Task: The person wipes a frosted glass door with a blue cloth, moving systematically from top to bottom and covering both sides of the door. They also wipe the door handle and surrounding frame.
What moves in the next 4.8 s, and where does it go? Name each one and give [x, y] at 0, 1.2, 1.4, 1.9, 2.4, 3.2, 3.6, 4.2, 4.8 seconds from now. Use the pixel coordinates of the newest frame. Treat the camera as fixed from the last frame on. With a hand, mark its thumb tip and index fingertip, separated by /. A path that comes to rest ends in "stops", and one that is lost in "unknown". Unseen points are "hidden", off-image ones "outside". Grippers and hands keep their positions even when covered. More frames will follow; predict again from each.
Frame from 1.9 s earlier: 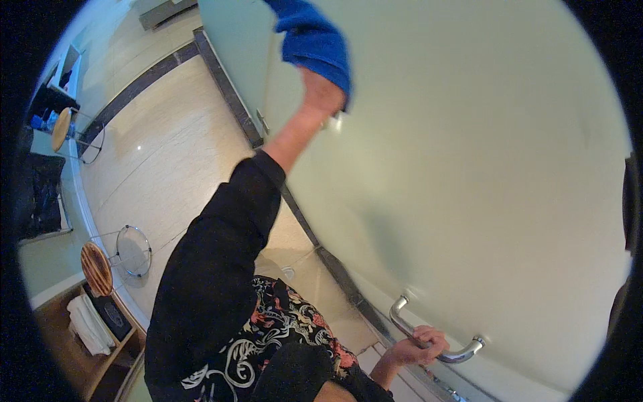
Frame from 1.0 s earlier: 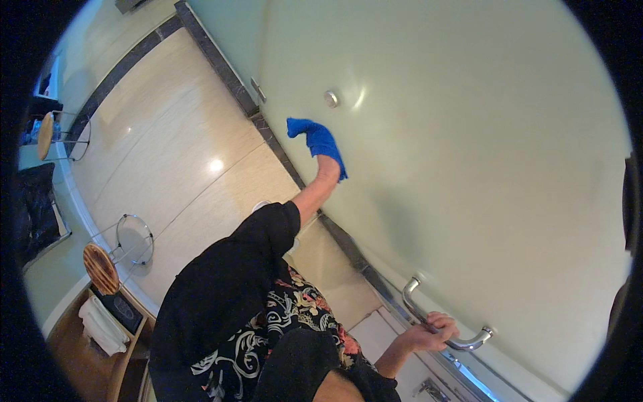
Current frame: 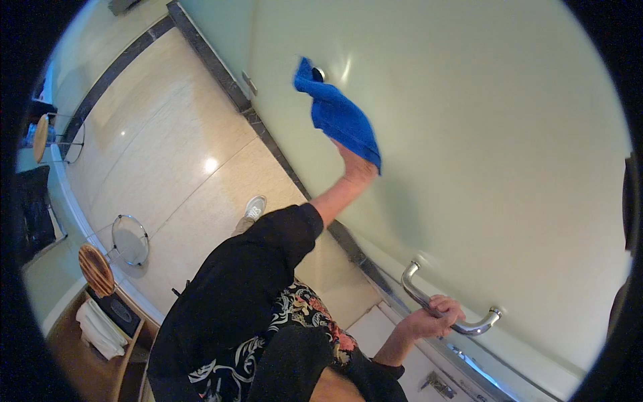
blue cloth: [342, 118] [351, 177] [375, 114] [568, 214] hidden [495, 275] [474, 265] [412, 254] [398, 251]
frosted glass door with chrome handle: [462, 156] [486, 235] [500, 221] [495, 157] [513, 157] [554, 204] [521, 216] stops
left hand: [341, 134]/[354, 118] [353, 166]/[362, 158] [393, 132]/[388, 118] [541, 243]/[582, 224] unknown
right hand: [455, 307]/[445, 313] [446, 284]/[443, 288] [446, 282]/[443, 287] [441, 278]/[439, 284] [436, 276]/[435, 279] [437, 263]/[453, 264] [407, 259]/[425, 251] [395, 272]/[394, 266] [387, 282]/[385, 276]

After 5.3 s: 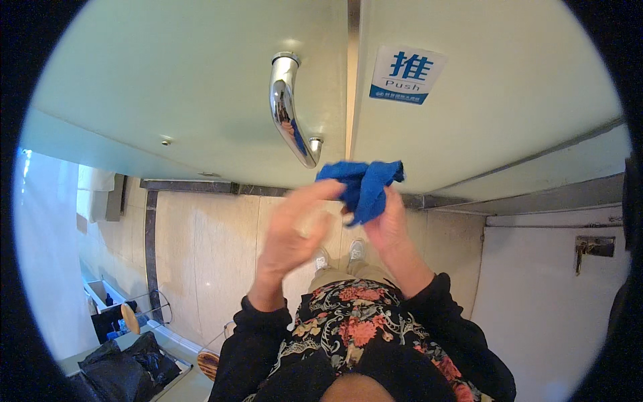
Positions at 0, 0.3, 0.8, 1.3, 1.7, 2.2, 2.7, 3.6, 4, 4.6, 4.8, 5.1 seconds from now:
blue cloth: [364, 185] [339, 93] [325, 167] [304, 102] [357, 148] [329, 118] [292, 28] outside hidden hidden hidden outside
frosted glass door with chrome handle: [186, 60] [186, 60] [186, 54] [179, 45] [171, 33] [166, 28] [153, 18] [174, 18] [165, 36] [171, 29] [165, 29] [162, 32]
left hand: [327, 210]/[330, 181] [245, 100]/[253, 80] [297, 95]/[268, 72] [291, 94]/[257, 70] [289, 95]/[257, 72] [278, 120]/[248, 95] [280, 118]/[256, 94] [275, 117]/[276, 84] [277, 103]/[275, 75] [285, 96]/[281, 70] [280, 96]/[275, 70] [290, 91]/[281, 67]
right hand: [385, 180]/[362, 170] [313, 107]/[308, 103] [319, 181]/[317, 168] [299, 105]/[307, 88] [362, 152]/[366, 135] [320, 124]/[331, 96] [304, 53]/[321, 34] outside unknown

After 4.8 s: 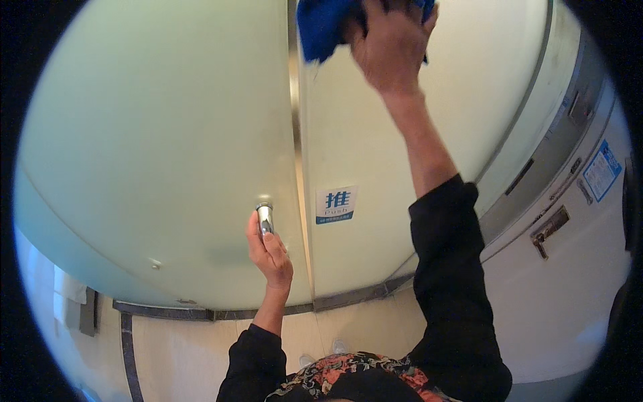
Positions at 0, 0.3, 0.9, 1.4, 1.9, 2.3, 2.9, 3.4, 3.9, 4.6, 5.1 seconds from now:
blue cloth: [330, 22] [314, 150] [267, 15] [277, 113] [292, 63] [328, 158] [452, 164] [391, 243] [350, 201] [307, 242] [302, 234]
frosted glass door with chrome handle: [171, 171] [166, 172] [158, 170] [159, 173] [169, 173] [187, 182] [198, 185] [202, 189] [201, 188] [203, 190] [206, 192]
right hand: [346, 22]/outside [312, 168]/[310, 139] [273, 39]/outside [286, 150]/[279, 117] [306, 62]/[312, 25] [324, 186]/[321, 155] [430, 162]/[446, 155] [397, 235]/[396, 237] [353, 203]/[360, 200] [312, 237]/[313, 231] [305, 238]/[310, 233]

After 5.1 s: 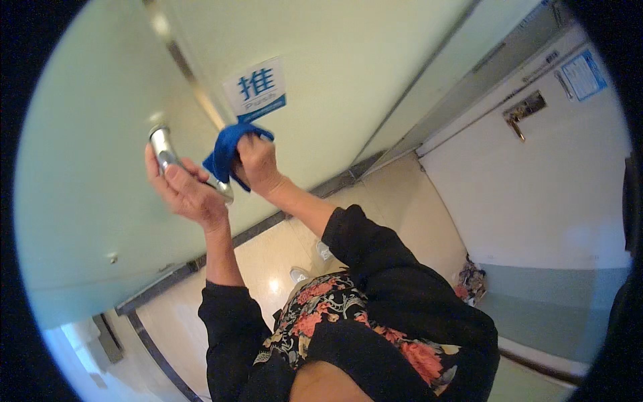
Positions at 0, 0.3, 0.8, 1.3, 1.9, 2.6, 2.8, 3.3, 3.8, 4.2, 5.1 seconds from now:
blue cloth: [230, 149] [248, 173] [392, 29] [451, 4] [438, 19] [335, 138] [273, 166] [277, 166] [353, 149] [292, 177] [217, 191]
frosted glass door with chrome handle: [90, 161] [97, 156] [86, 164] [87, 154] [70, 150] [121, 197] [119, 195] [114, 173] [116, 182] [103, 178] [107, 171]
left hand: [166, 165]/[155, 144] [166, 166]/[154, 144] [170, 166]/[157, 145] [148, 187]/[136, 169] [145, 188]/[131, 170] [158, 174]/[149, 152] [161, 167]/[151, 147] [149, 178]/[143, 155] [150, 177]/[144, 182] [146, 178]/[140, 184] [149, 169]/[142, 175]
right hand: [235, 152]/[238, 144] [255, 168]/[257, 165] [400, 30]/[408, 25] [428, 6]/outside [417, 22]/[445, 8] [340, 128]/[336, 127] [280, 154]/[279, 157] [285, 149]/[278, 152] [358, 141]/[356, 140] [299, 163]/[292, 167] [227, 199]/[218, 198]

